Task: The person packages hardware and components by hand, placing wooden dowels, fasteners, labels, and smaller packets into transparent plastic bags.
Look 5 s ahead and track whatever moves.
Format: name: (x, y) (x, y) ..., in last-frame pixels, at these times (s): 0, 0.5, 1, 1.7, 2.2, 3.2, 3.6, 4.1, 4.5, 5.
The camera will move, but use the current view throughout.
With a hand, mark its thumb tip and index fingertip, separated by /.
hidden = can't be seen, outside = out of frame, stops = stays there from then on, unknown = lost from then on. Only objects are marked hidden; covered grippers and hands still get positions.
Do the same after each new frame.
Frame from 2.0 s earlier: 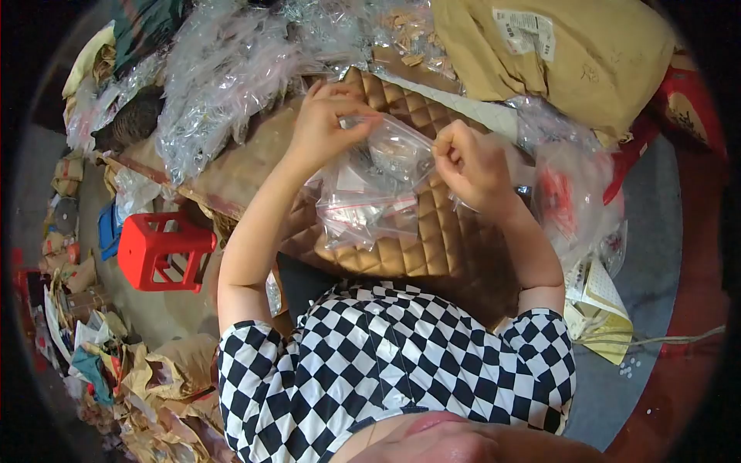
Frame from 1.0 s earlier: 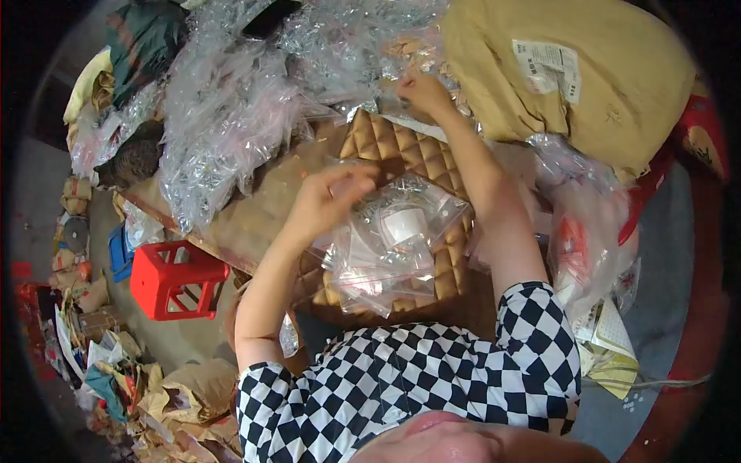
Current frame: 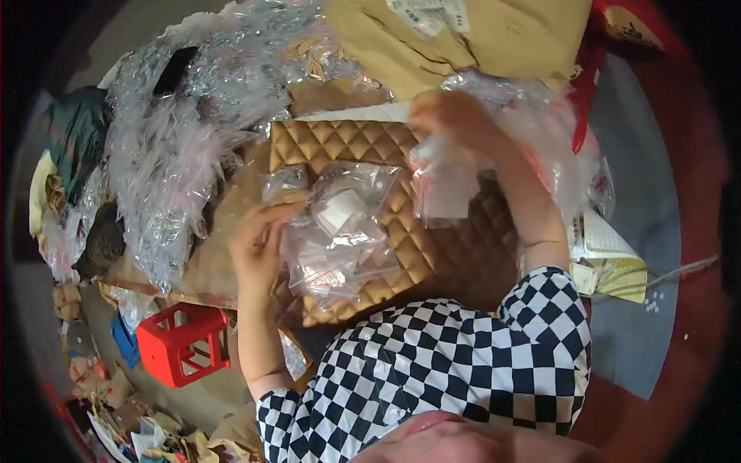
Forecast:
clear zip bag: hidden hidden hidden hidden (241, 131) (290, 203) (289, 211) (299, 214) (300, 210) (300, 208)
small red-striped packet of screws: (299, 226) (313, 271) (343, 300) (339, 225) (417, 176) (307, 140) hidden hidden hidden hidden
small packet of wooden dowels: (423, 119) hidden hidden hidden hidden (308, 134) hidden hidden hidden hidden
small packet with white label: hidden (449, 188) (442, 199) (426, 188) (413, 178) (309, 149) hidden hidden hidden hidden
left hand: (282, 225)/(284, 205) (284, 271)/(279, 264) (328, 299)/(333, 290) (331, 239)/(317, 219) (235, 110)/(235, 103) (275, 233)/(273, 224) (298, 262)/(309, 244) (284, 246)/(279, 227) (297, 240)/(278, 211) (276, 214)/(271, 207)
right hand: (418, 121)/(413, 117) (484, 95)/(485, 95) (455, 221)/(456, 202) (367, 227)/(352, 202) (420, 171)/(414, 151) (321, 164)/(310, 134) (329, 221)/(311, 216) (333, 214)/(323, 213) (325, 202)/(323, 200) (334, 195)/(333, 186)

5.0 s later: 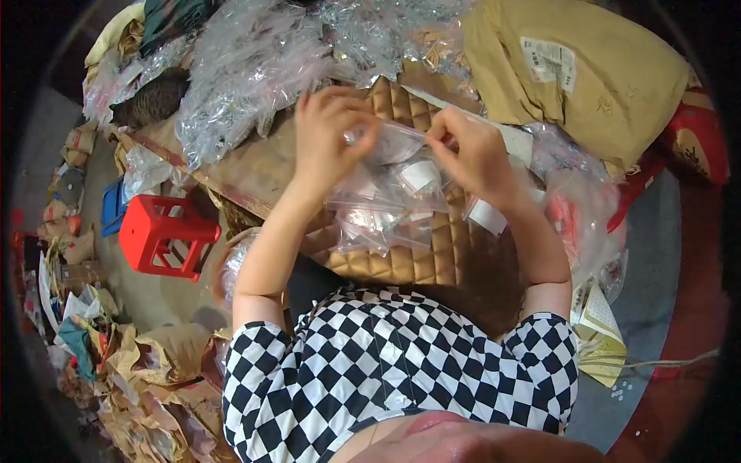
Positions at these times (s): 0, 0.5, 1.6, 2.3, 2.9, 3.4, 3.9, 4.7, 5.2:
clear zip bag: (388, 145) (388, 168) (379, 154) (379, 154) (379, 154) (379, 154) (379, 154) (379, 154) hidden
clear zip bag: hidden hidden hidden hidden hidden hidden hidden (369, 53) (398, 176)
small red-striped packet of screws: hidden hidden (389, 65) (400, 147) (357, 199) (377, 212) (427, 202) (499, 187) (500, 188)
small packet of wooden dowels: hidden hidden (441, 52) (516, 131) hidden hidden hidden hidden hidden
small packet with white label: hidden hidden hidden hidden (501, 207) (505, 204) (498, 176) (497, 187) (498, 189)
left hand: (374, 133)/(374, 125) (357, 185)/(358, 167) (382, 82)/(393, 76) (384, 147)/(411, 137) (346, 177)/(344, 177) (364, 199)/(377, 192) (423, 189)/(425, 177) (362, 37)/(367, 34) (399, 185)/(406, 171)
right hand: (435, 142)/(441, 134) (452, 106)/(449, 92) (453, 60)/(447, 55) (510, 135)/(510, 135) (537, 176)/(538, 168) (517, 210)/(519, 206) (501, 173)/(499, 168) (515, 187)/(511, 178) (503, 188)/(502, 180)

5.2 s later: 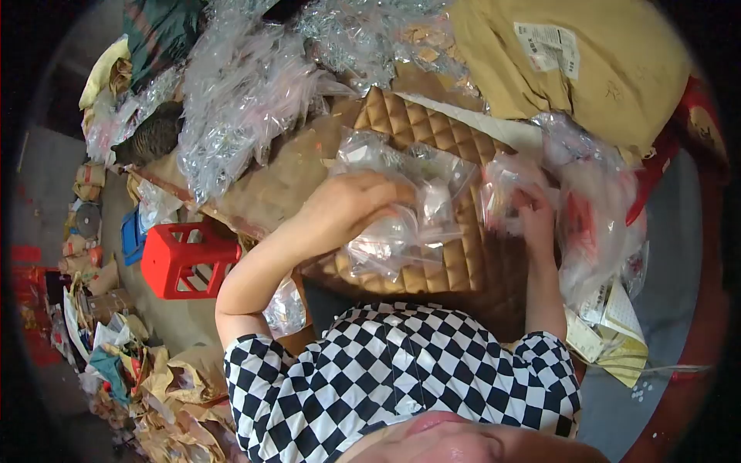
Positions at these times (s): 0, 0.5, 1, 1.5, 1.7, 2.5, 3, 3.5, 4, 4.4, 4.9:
clear zip bag: (394, 208) (384, 205) (366, 190) (372, 181) (375, 195) (385, 202) (377, 204) (375, 205) (377, 209) (377, 205) (382, 212)
small red-striped packet of screws: (509, 194) (505, 198) (505, 190) (501, 187) (498, 184) (393, 175) hidden hidden hidden hidden hidden
small packet of wooden dowels: hidden (496, 198) (493, 190) (491, 184) (487, 181) (391, 185) hidden hidden hidden hidden hidden
small packet with white label: (507, 197) (504, 201) (503, 197) (502, 191) (499, 188) (395, 178) hidden hidden hidden hidden hidden
left hand: (396, 218)/(401, 202) (373, 190)/(367, 188) (362, 175)/(354, 172) (357, 205)/(359, 205) (362, 212)/(364, 208) (382, 222)/(394, 215) (367, 221)/(384, 216) (357, 217)/(369, 211) (366, 220)/(378, 214) (353, 211)/(359, 200) (359, 226)/(357, 201)
right hand: (513, 194)/(511, 185) (510, 201)/(510, 193) (511, 189)/(518, 187) (504, 182)/(505, 180) (500, 182)/(501, 178) (404, 172)/(398, 162) (423, 220)/(392, 195) (416, 205)/(382, 176) (405, 216)/(384, 198) (414, 214)/(407, 201) (411, 208)/(409, 200)

